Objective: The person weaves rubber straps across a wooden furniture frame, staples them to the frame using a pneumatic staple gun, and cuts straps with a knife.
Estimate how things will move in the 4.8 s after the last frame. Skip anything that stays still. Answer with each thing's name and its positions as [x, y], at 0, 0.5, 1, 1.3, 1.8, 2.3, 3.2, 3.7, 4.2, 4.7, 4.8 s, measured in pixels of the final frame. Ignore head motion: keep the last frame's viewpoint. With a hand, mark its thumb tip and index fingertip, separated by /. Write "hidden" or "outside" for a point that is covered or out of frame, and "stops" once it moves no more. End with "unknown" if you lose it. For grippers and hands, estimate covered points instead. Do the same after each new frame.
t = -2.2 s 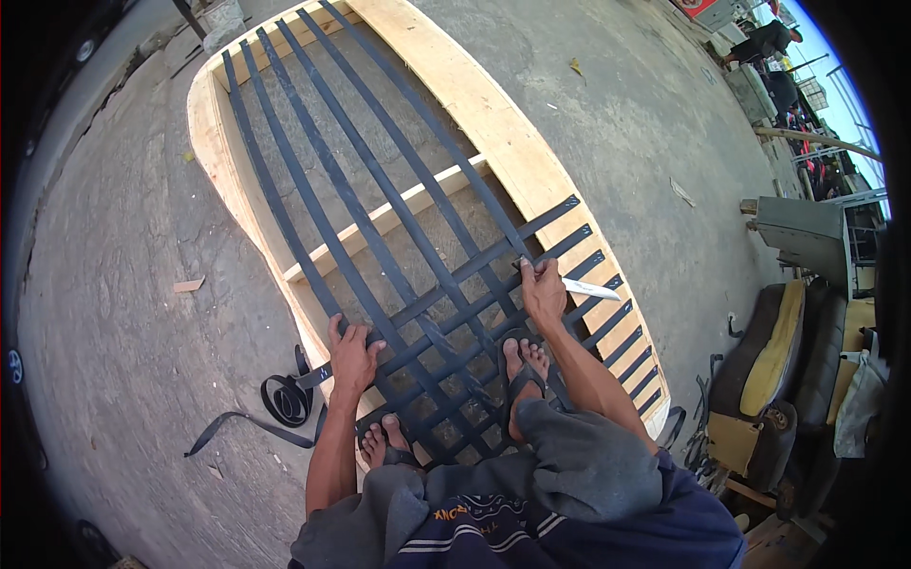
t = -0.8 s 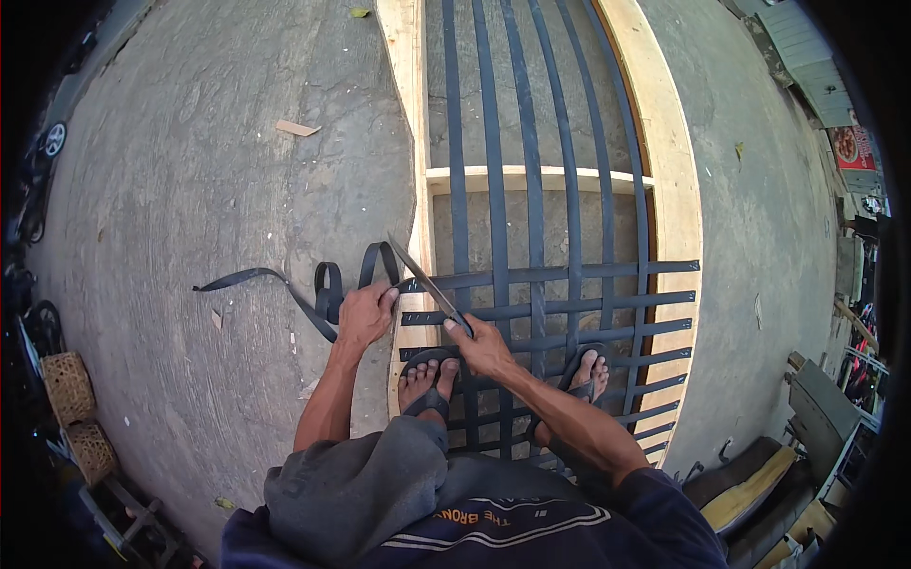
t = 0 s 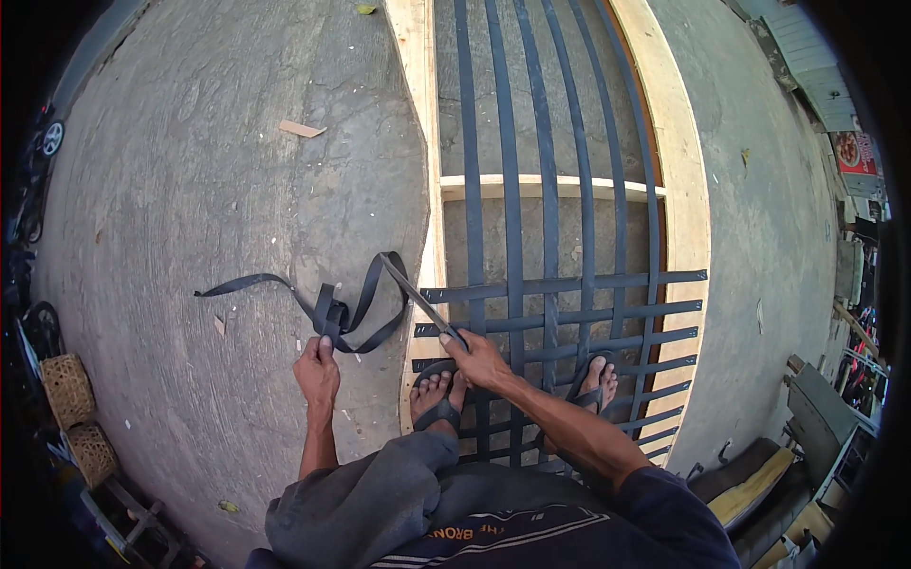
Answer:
long knife with black handle: [423, 302] [635, 261] [693, 367] [690, 401] stops
long black rubber strap: [333, 316] [383, 280] [379, 350] [429, 277] [416, 266] [600, 234] [595, 250] [579, 256] [550, 253] [574, 241] [609, 238]
left hand: [328, 334]/[329, 343] [374, 269]/[373, 259] [436, 251]/[436, 249] [456, 254]/[468, 248] [380, 271]/[368, 268] [596, 236]/[585, 217] [580, 218]/[571, 202] [578, 237]/[571, 236] [608, 237]/[595, 231] [660, 258]/[668, 236] [659, 255]/[668, 233]
right hand: [442, 329]/[450, 341] [649, 308]/[656, 303] [678, 362]/[697, 356] [509, 253]/[504, 240] [638, 223]/[640, 230] [615, 226]/[608, 228] [693, 251]/[690, 254] [638, 242]/[630, 239] [694, 236]/[691, 239] [708, 288]/[710, 283] [697, 363]/[698, 357]

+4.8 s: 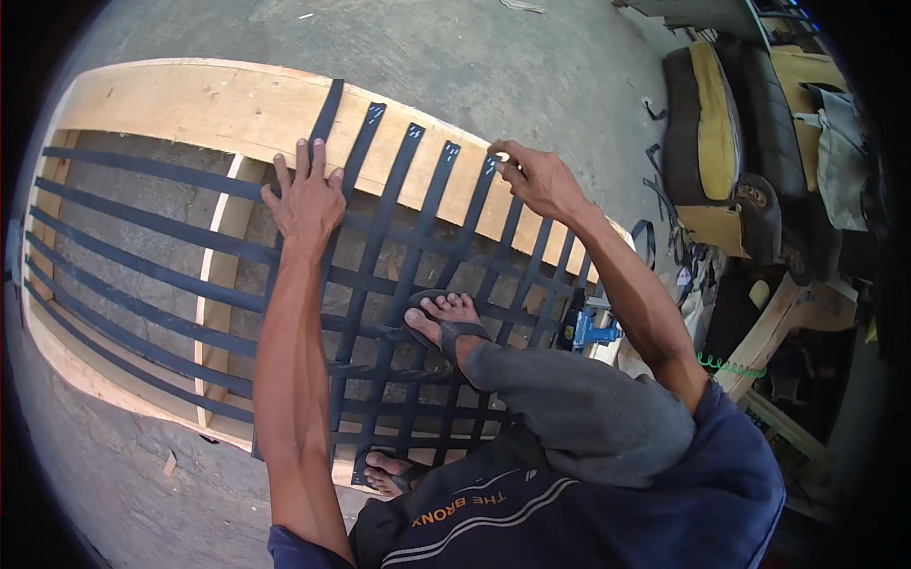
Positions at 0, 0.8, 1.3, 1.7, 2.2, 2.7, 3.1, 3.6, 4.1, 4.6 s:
blue pneumatic staple gun: [588, 327] [595, 298] [367, 69] [364, 75] [364, 83] [355, 162] [359, 188] [353, 188] [332, 205] [284, 454]
long black rubber strap: [273, 270] [270, 285] [278, 300] [274, 306] [278, 265] [264, 435] [294, 439] [298, 436] [315, 434] [281, 443]
left hand: [333, 170]/[315, 141] [309, 170]/[313, 141] [322, 179]/[325, 147] [323, 180]/[325, 148] [276, 299]/[269, 265] [252, 442]/[252, 441] [246, 441]/[280, 440] [258, 436]/[286, 443] [271, 421]/[282, 424] [271, 407]/[276, 408]
right hand: [503, 166]/[499, 153] [588, 308]/[584, 289] [370, 89]/[388, 90] [372, 92]/[390, 95] [372, 101]/[392, 104] [374, 160]/[384, 147] [380, 177]/[398, 154] [391, 179]/[395, 157] [377, 205]/[386, 194] [315, 451]/[293, 427]

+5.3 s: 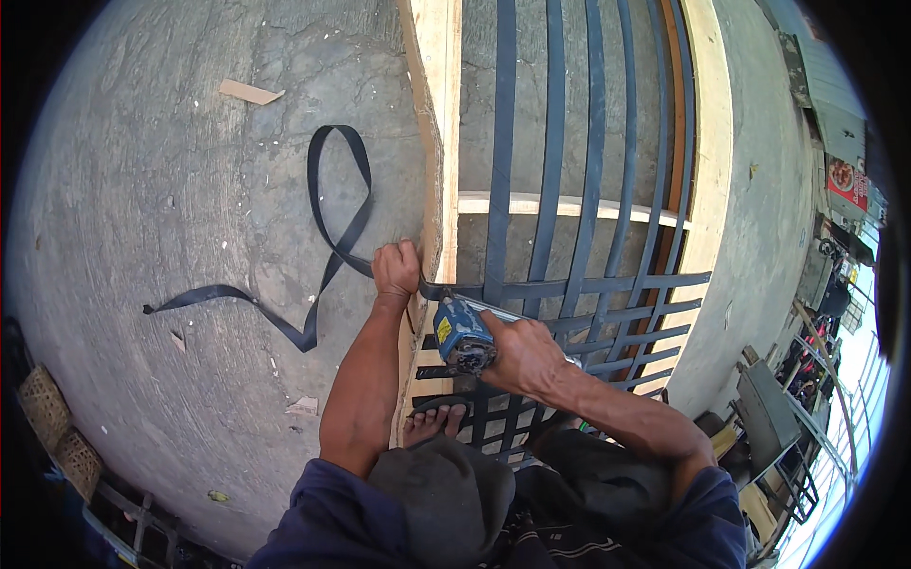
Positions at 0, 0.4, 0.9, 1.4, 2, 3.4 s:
long knife with black handle: hidden hidden hidden [679, 428] [679, 428] [443, 287]
blue pneumatic staple gun: [465, 334] [460, 338] [488, 334] [603, 460] [574, 466] hidden
long black rubber strap: [359, 263] [357, 265] [355, 261] [405, 257] [405, 257] [373, 269]
left hand: [406, 242]/[403, 248] [407, 245]/[406, 257] [403, 232]/[402, 242] [507, 242]/[501, 205] [534, 271]/[545, 235] [411, 292]/[399, 295]
right hand: [482, 369]/[484, 320] [478, 369]/[480, 319] [500, 361]/[508, 335] [581, 391]/[594, 382] [642, 429]/[645, 427] [455, 318]/[461, 318]

